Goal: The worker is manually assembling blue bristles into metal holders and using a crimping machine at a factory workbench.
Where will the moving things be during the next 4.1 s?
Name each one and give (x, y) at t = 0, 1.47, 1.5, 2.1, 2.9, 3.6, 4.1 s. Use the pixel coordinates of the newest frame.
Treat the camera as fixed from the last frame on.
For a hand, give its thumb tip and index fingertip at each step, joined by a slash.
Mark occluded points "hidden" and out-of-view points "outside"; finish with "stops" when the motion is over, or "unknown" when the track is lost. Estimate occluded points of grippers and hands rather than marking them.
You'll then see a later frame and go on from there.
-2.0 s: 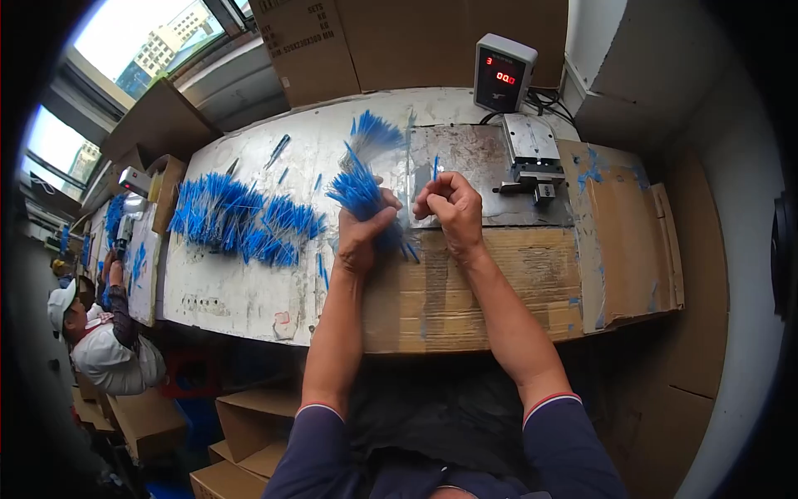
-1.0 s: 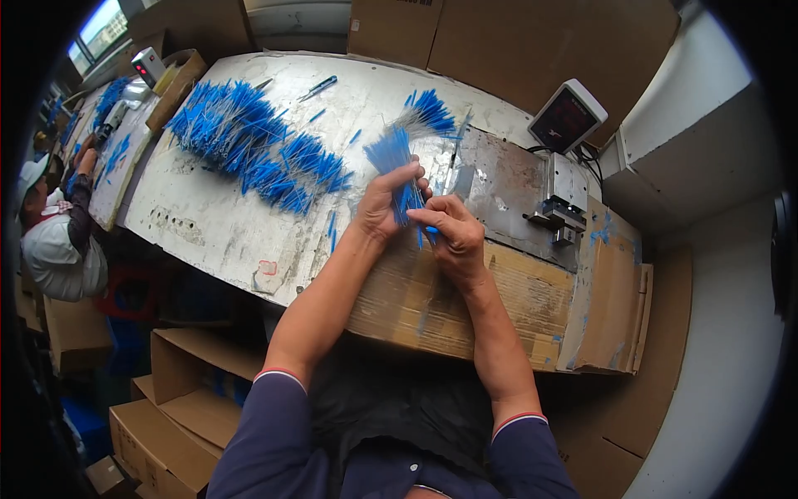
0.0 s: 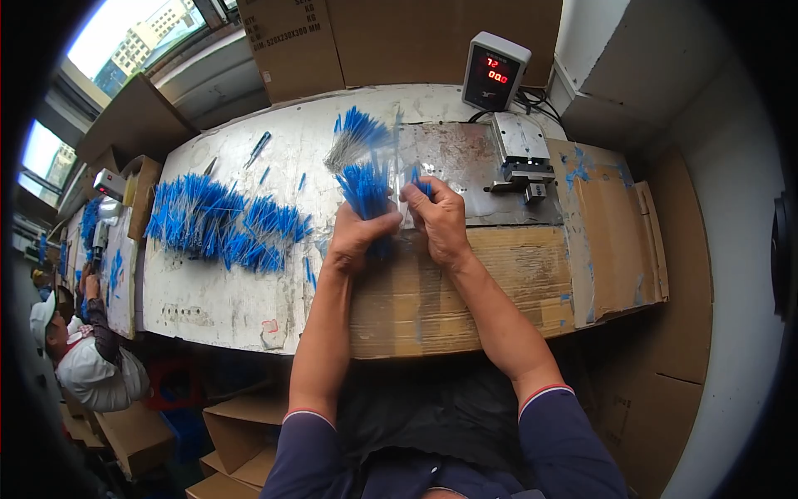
large bundle of blue-tipped bristles: (372, 210) (387, 207) (387, 207) (392, 208) (344, 198) (362, 207) (381, 215)
small sorted bunch of blue-tipped bristles: (423, 191) (426, 194) (432, 193) (444, 186) (455, 185) (440, 192) (433, 194)
left hand: (400, 218)/(391, 198) (413, 223)/(406, 195) (413, 224)/(406, 197) (417, 229)/(407, 208) (369, 190)/(365, 181) (383, 207)/(382, 190) (407, 225)/(411, 194)
right hand: (402, 190)/(399, 195) (397, 196)/(404, 196) (400, 194)/(406, 195) (424, 173)/(416, 175) (435, 174)/(429, 171) (413, 189)/(413, 186) (406, 198)/(411, 198)

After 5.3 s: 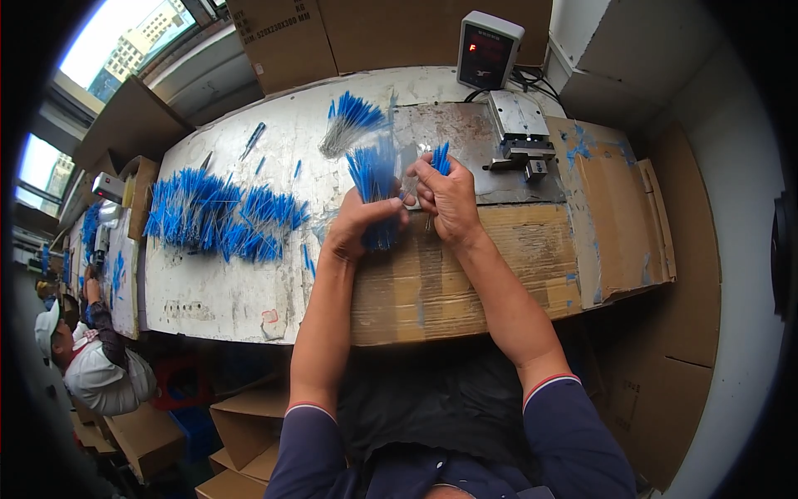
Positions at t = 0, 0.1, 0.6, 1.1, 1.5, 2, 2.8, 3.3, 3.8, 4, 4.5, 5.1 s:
large bundle of blue-tipped bristles: (377, 197) (378, 197) (374, 198) (373, 192) (377, 187) (393, 194) (397, 196) (392, 193) (364, 185) (373, 185) (385, 181) (384, 186)
small sorted bunch of blue-tipped bristles: (440, 170) (442, 170) (406, 206) (426, 205) (465, 191) (453, 162) (455, 150) (498, 142) (512, 155) (482, 162) (459, 178) (427, 199)
left hand: (398, 203)/(398, 186) (401, 205)/(400, 188) (395, 200)/(396, 186) (395, 195)/(394, 186) (401, 198)/(396, 186) (416, 218)/(413, 196) (417, 221)/(417, 200) (415, 217)/(412, 201) (389, 186)/(390, 180) (396, 186)/(398, 173) (406, 196)/(405, 190) (407, 202)/(409, 194)
right hand: (418, 162)/(422, 161) (421, 160)/(424, 159) (406, 201)/(398, 179) (439, 202)/(430, 185) (444, 190)/(443, 186) (423, 163)/(426, 160) (434, 148)/(432, 151) (470, 131)/(469, 140) (489, 144)/(487, 151) (461, 152)/(460, 157) (451, 168)/(447, 155) (441, 198)/(439, 197)

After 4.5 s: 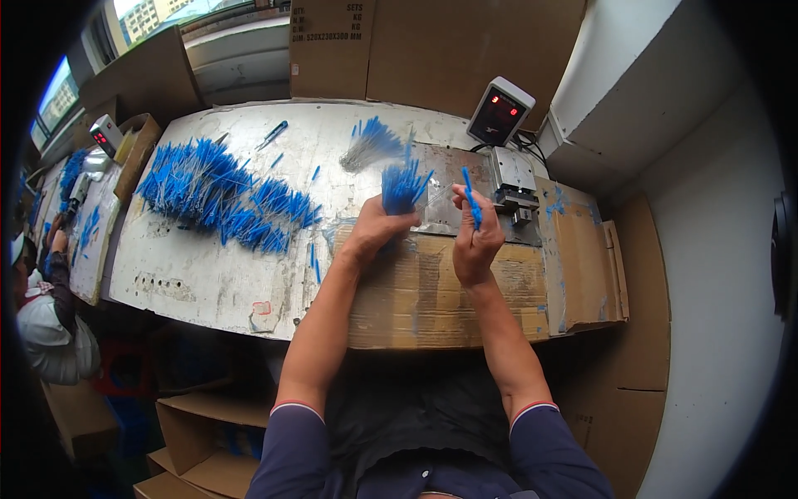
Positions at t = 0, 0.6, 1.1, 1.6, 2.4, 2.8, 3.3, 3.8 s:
large bundle of blue-tipped bristles: (399, 203) (401, 207) (392, 208) (406, 214) (387, 209) stops
small sorted bunch of blue-tipped bristles: (474, 210) (432, 226) (460, 221) (450, 193) (454, 194) (437, 199) stops
left hand: (415, 220)/(413, 215) (419, 224)/(419, 219) (416, 222)/(411, 218) (429, 236)/(428, 223) (408, 223)/(405, 213) (412, 222)/(413, 203) (412, 218)/(410, 210) (406, 213)/(404, 207)
right hand: (469, 201)/(468, 190) (445, 227)/(444, 226) (442, 219)/(438, 216) (434, 192)/(421, 188) (433, 187)/(429, 190) (410, 206)/(412, 200) (416, 203)/(415, 199) (416, 200)/(413, 194)

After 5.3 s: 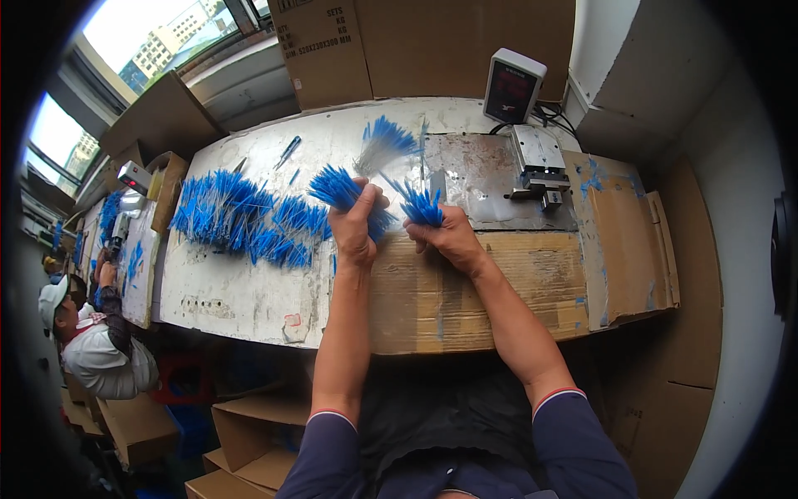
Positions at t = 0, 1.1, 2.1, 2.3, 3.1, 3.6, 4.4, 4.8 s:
large bundle of blue-tipped bristles: (353, 202) (387, 201) (388, 212) (380, 208) (409, 217) (405, 215) (398, 213) (407, 216)
small sorted bunch of blue-tipped bristles: (425, 215) (459, 195) (420, 231) (445, 205) (460, 201) stops
left hand: (373, 187)/(367, 180) (413, 203)/(409, 195) (407, 224)/(406, 213) (398, 197)/(399, 196) (429, 226)/(433, 205) (425, 216)/(426, 201) (419, 211)/(417, 206) (428, 219)/(426, 209)
right hand: (407, 229)/(405, 224) (434, 196)/(433, 196) (426, 228)/(414, 213) (429, 217)/(426, 205) (431, 202)/(431, 198) (434, 198)/(438, 195) (431, 200)/(431, 203) (434, 195)/(432, 193)

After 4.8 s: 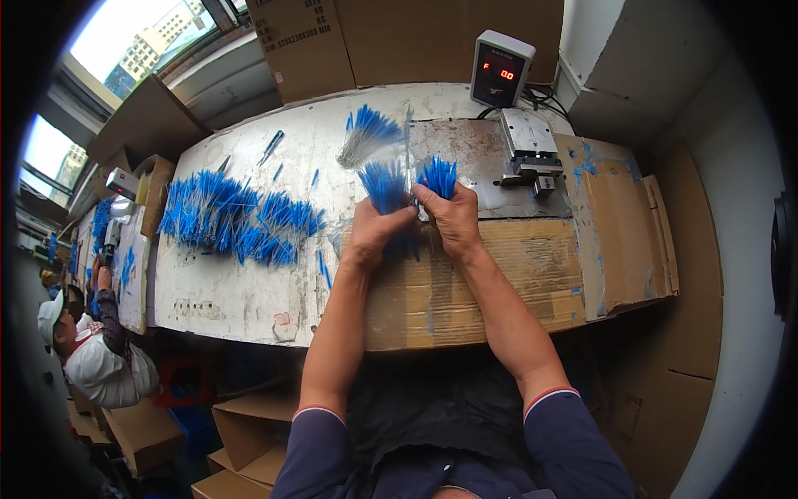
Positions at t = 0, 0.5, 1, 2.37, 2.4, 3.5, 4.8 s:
large bundle of blue-tipped bristles: (391, 208) (361, 202) (359, 201) (388, 205) (388, 205) (376, 209) (390, 210)
small sorted bunch of blue-tipped bristles: (440, 190) (479, 177) (423, 195) (463, 184) (463, 184) (445, 189) (452, 186)
left hand: (413, 210)/(411, 200) (373, 185)/(376, 185) (371, 184)/(373, 182) (414, 205)/(409, 201) (415, 206)/(410, 202) (392, 202)/(395, 186) (414, 213)/(413, 198)
right hand: (417, 186)/(416, 183) (459, 162)/(456, 167) (408, 199)/(409, 190) (435, 175)/(441, 176) (435, 175)/(441, 177) (420, 193)/(419, 189) (425, 184)/(427, 188)

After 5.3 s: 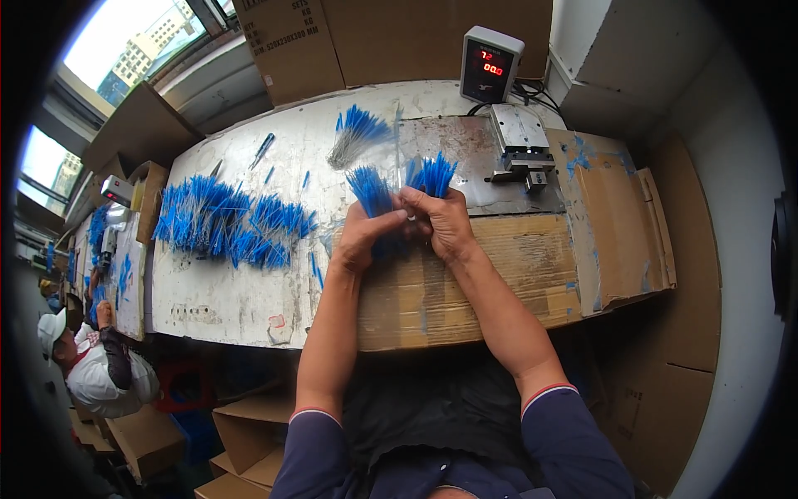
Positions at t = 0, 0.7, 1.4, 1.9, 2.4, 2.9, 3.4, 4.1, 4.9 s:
large bundle of blue-tipped bristles: (379, 210) (381, 215) (368, 210) (360, 209) (384, 210) (375, 210) (375, 213) stops
small sorted bunch of blue-tipped bristles: (434, 187) (440, 184) (449, 186) (426, 189) (419, 191) (438, 186) (450, 182) (438, 183) (446, 182)
left hand: (402, 214)/(398, 206) (405, 217)/(402, 209) (393, 201)/(389, 199) (379, 200)/(378, 190) (411, 217)/(405, 202) (401, 208)/(397, 201) (394, 204)/(401, 180) (398, 206)/(399, 181) (409, 214)/(409, 194)
right hand: (405, 188)/(405, 191) (410, 182)/(413, 183) (427, 181)/(434, 177) (412, 199)/(412, 194) (397, 202)/(397, 199) (412, 186)/(412, 187) (429, 175)/(427, 178) (416, 189)/(410, 190) (420, 181)/(421, 183)

